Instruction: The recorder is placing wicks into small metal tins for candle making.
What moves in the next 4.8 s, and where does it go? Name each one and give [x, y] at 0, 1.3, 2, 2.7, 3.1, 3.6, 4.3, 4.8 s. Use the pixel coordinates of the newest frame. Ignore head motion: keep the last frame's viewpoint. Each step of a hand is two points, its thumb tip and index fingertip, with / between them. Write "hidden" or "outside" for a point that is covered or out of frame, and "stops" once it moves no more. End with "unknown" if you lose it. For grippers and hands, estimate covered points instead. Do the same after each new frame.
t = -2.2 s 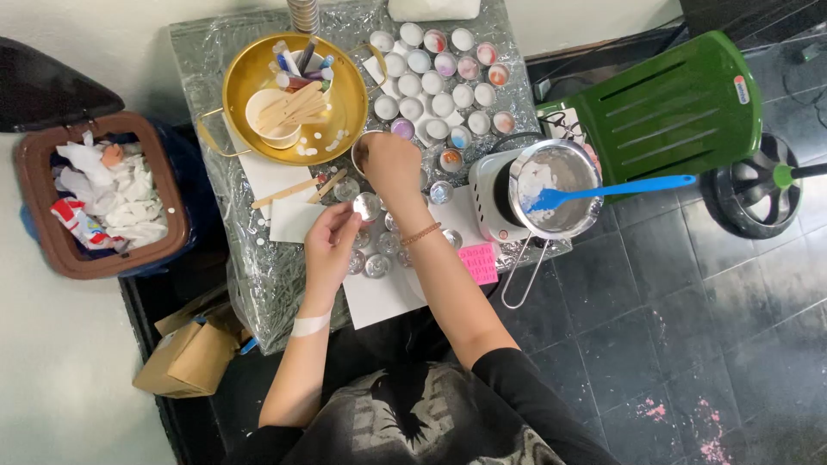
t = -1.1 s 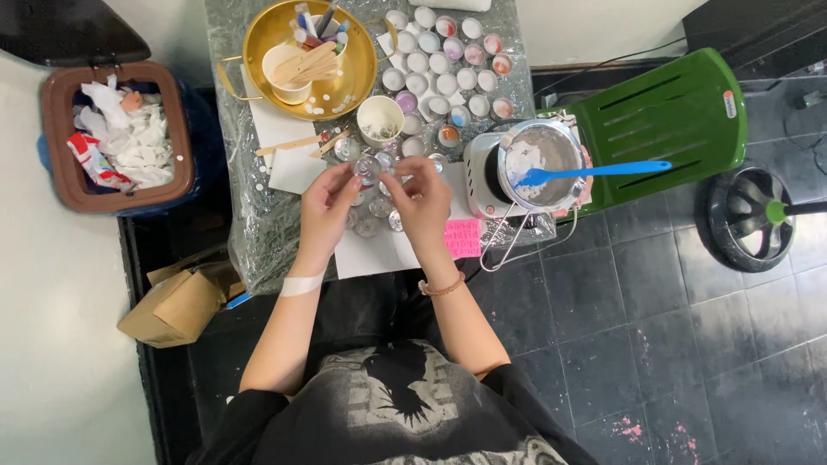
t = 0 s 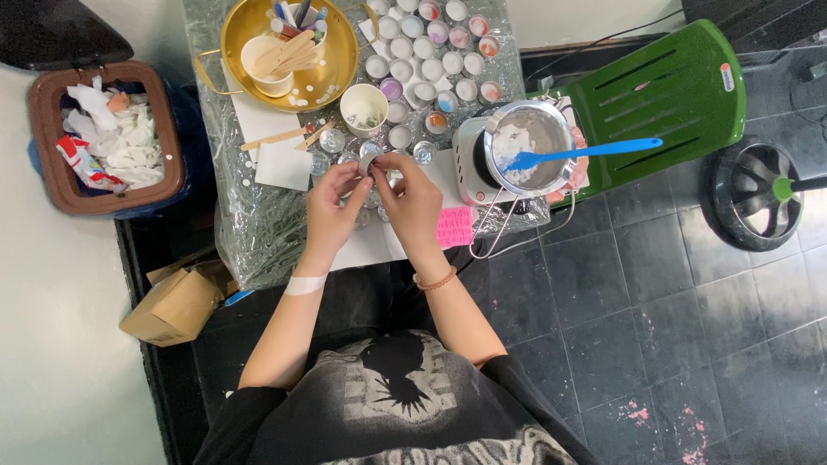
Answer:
small metal tin: [370, 159] [432, 170] [427, 177] stops
small metal tin: hidden hidden [385, 185] [338, 171] [336, 165] [340, 166] [349, 167] [352, 165]
left hand: [368, 183]/[362, 166] [380, 186]/[369, 173] [367, 184]/[377, 166] [323, 167]/[334, 152] [321, 162]/[332, 147] [329, 165]/[339, 148] [339, 165]/[349, 147] [342, 169]/[354, 150]
right hand: [374, 171]/[382, 159] [428, 186]/[434, 180] [368, 202]/[387, 160] [355, 121]/[362, 120] [360, 112]/[359, 112] [351, 173]/[351, 161] [354, 169]/[358, 157] [356, 170]/[361, 151]

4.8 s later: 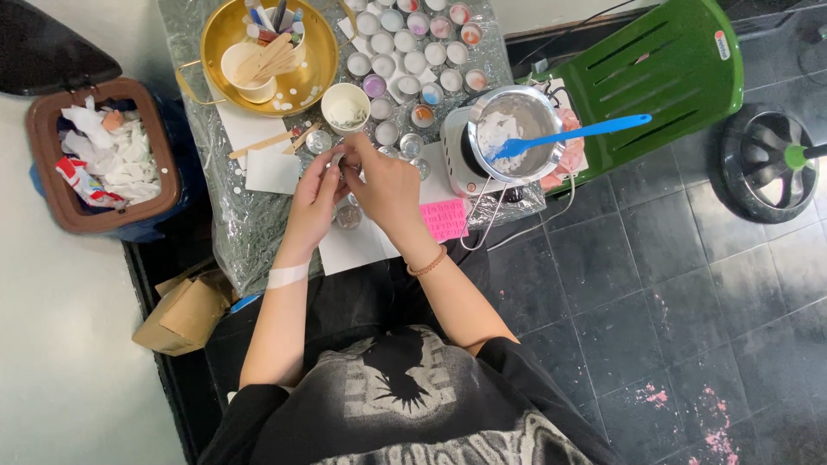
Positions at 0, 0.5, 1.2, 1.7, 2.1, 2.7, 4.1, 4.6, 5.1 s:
small metal tin: [344, 163] [355, 163] [417, 195] [386, 183] hidden hidden hidden hidden hidden
small metal tin: hidden hidden hidden hidden hidden [363, 167] [376, 180] [373, 180] [383, 179]
left hand: [334, 168]/[345, 148] [347, 176]/[355, 154] [375, 176]/[371, 161] [345, 182]/[341, 168] [341, 187]/[339, 174] [369, 163]/[367, 153] [373, 194]/[367, 174] stops
right hand: [347, 167]/[350, 148] [355, 172]/[371, 142] [413, 213]/[426, 181] [392, 178]/[396, 159] [351, 110]/[351, 104] [378, 169]/[384, 162] [380, 189]/[386, 181] [378, 187]/[383, 180] [378, 198]/[390, 165]

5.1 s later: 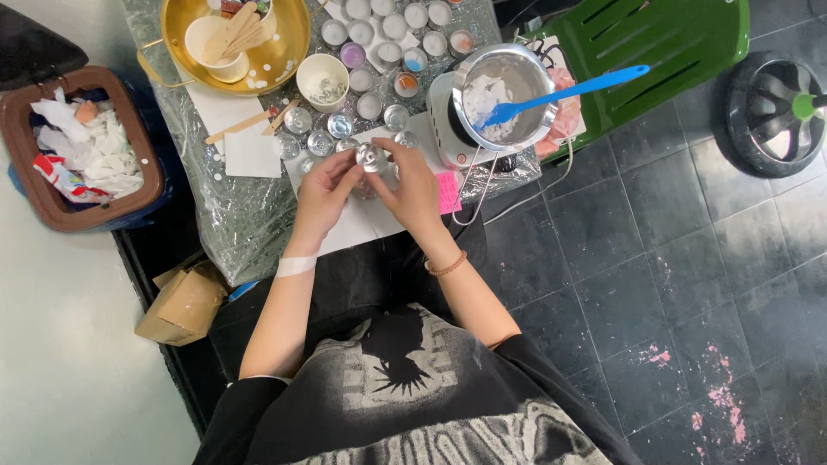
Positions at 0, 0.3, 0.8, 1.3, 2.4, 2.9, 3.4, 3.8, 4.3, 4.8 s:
small metal tin: [371, 156] [384, 135] [367, 138] stops
small metal tin: [397, 118] [397, 118] [397, 118] [397, 118] [393, 117] [321, 154] [318, 166] [388, 149] [391, 202] [383, 192]
left hand: [357, 170]/[357, 151] [316, 170]/[314, 156] [319, 176]/[315, 161] [327, 181]/[321, 167] [326, 183]/[321, 168] [297, 154]/[330, 140] [293, 162]/[326, 153] [304, 174]/[299, 163] [283, 183]/[275, 169] [260, 178]/[244, 164]
right hand: [366, 177]/[376, 142] [383, 151]/[391, 117] [393, 151]/[397, 130] [372, 145]/[380, 134] [392, 132]/[399, 132] [339, 148]/[338, 125] [338, 164]/[339, 139] [384, 166]/[392, 132] [391, 218]/[397, 185] [391, 216]/[391, 183]

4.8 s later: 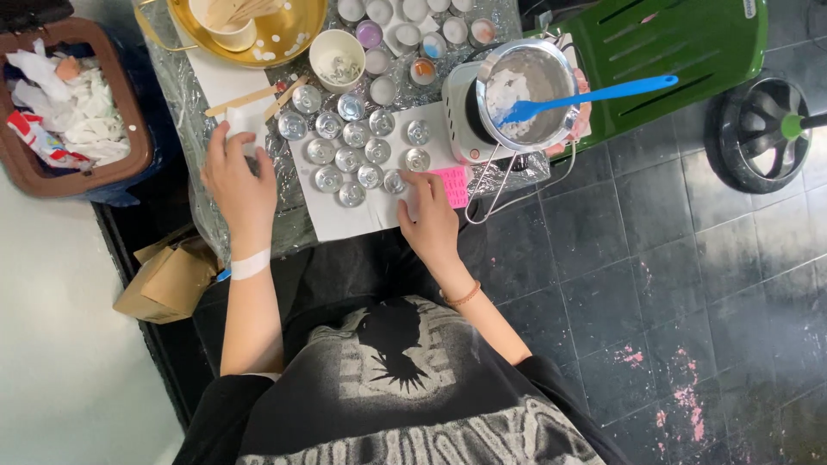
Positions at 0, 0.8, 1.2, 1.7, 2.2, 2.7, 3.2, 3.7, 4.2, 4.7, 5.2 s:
small white sticker sheet: [248, 128] [375, 154] [370, 158] [363, 163] [281, 151] [284, 171] stops
left hand: [265, 155]/[250, 138] [364, 179]/[351, 155] [355, 166]/[340, 140] [355, 175]/[340, 149] [264, 159]/[249, 142] [354, 177]/[349, 167] [386, 181]/[381, 179] [386, 177]/[381, 173] stops
right hand: [400, 207]/[404, 173] [404, 169]/[398, 169] [388, 176]/[409, 155] [375, 194]/[366, 179] [393, 184]/[399, 171] [402, 179]/[398, 173] [392, 182]/[391, 175] [390, 176]/[392, 171] stops

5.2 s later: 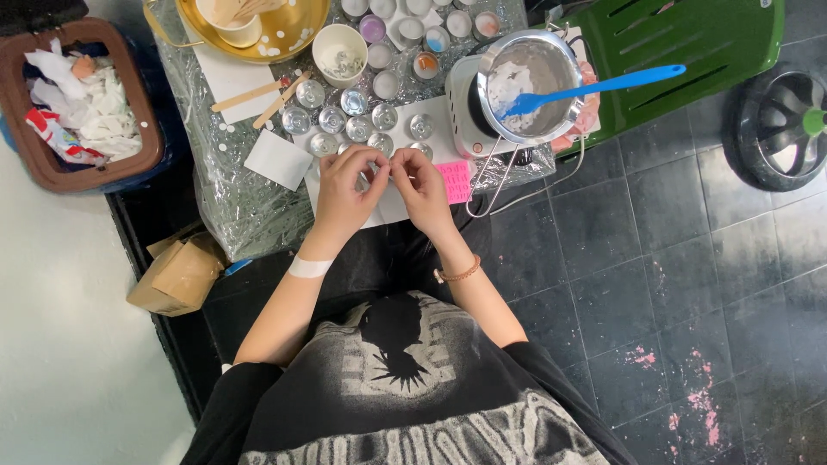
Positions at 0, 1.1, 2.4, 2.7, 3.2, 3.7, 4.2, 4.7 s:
left hand: [387, 169]/[382, 165] [272, 42]/[264, 43] [397, 188]/[394, 154] stops
right hand: [393, 167]/[394, 165] [404, 177]/[403, 179] [407, 185]/[404, 168] [407, 188]/[398, 169] [405, 188]/[398, 168] [405, 185]/[412, 161] [403, 185]/[397, 171] [404, 184]/[404, 168]

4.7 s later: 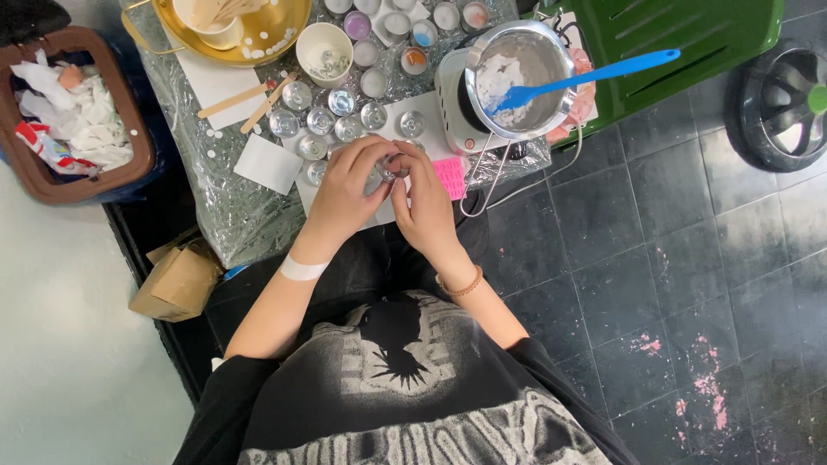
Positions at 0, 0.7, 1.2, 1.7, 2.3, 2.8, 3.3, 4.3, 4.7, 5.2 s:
left hand: [390, 181]/[390, 149] [390, 179]/[389, 150] [390, 181]/[389, 151] [384, 166]/[384, 150] [382, 160]/[382, 148] [391, 162]/[387, 148] [383, 162]/[378, 140] [374, 158]/[380, 138] stops

